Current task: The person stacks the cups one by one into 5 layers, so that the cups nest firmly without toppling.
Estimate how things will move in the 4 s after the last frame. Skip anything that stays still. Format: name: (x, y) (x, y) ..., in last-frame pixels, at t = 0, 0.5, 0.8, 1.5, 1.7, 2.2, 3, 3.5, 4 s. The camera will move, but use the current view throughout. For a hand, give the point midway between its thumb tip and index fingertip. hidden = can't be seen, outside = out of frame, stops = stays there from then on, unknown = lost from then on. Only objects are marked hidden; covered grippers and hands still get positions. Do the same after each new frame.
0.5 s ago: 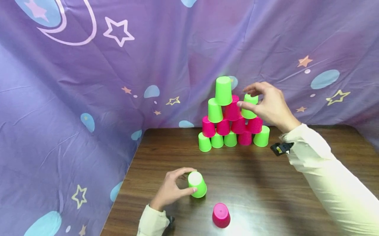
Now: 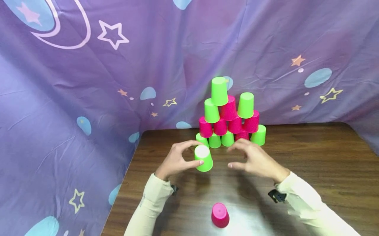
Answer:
green plastic cup: (204, 158) (213, 134) (212, 117) (238, 87) (241, 84) (243, 83) (241, 86) stops
left hand: (208, 153) (217, 128) (218, 112) (245, 80) (249, 78) (250, 76) (248, 79) stops
right hand: (232, 158) (222, 202) (220, 211) (224, 213) stops

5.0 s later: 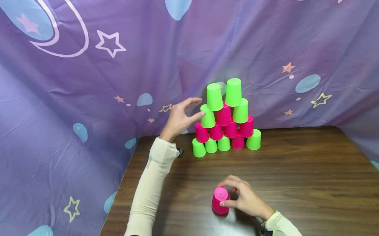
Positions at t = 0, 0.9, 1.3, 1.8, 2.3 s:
pink plastic cup: (220, 201) (227, 153) (232, 134) (232, 103) (234, 83)
left hand: (208, 107) (206, 172) (206, 179) (209, 185) (211, 188)
right hand: (223, 194) (230, 147) (235, 126) (235, 95) (235, 75)

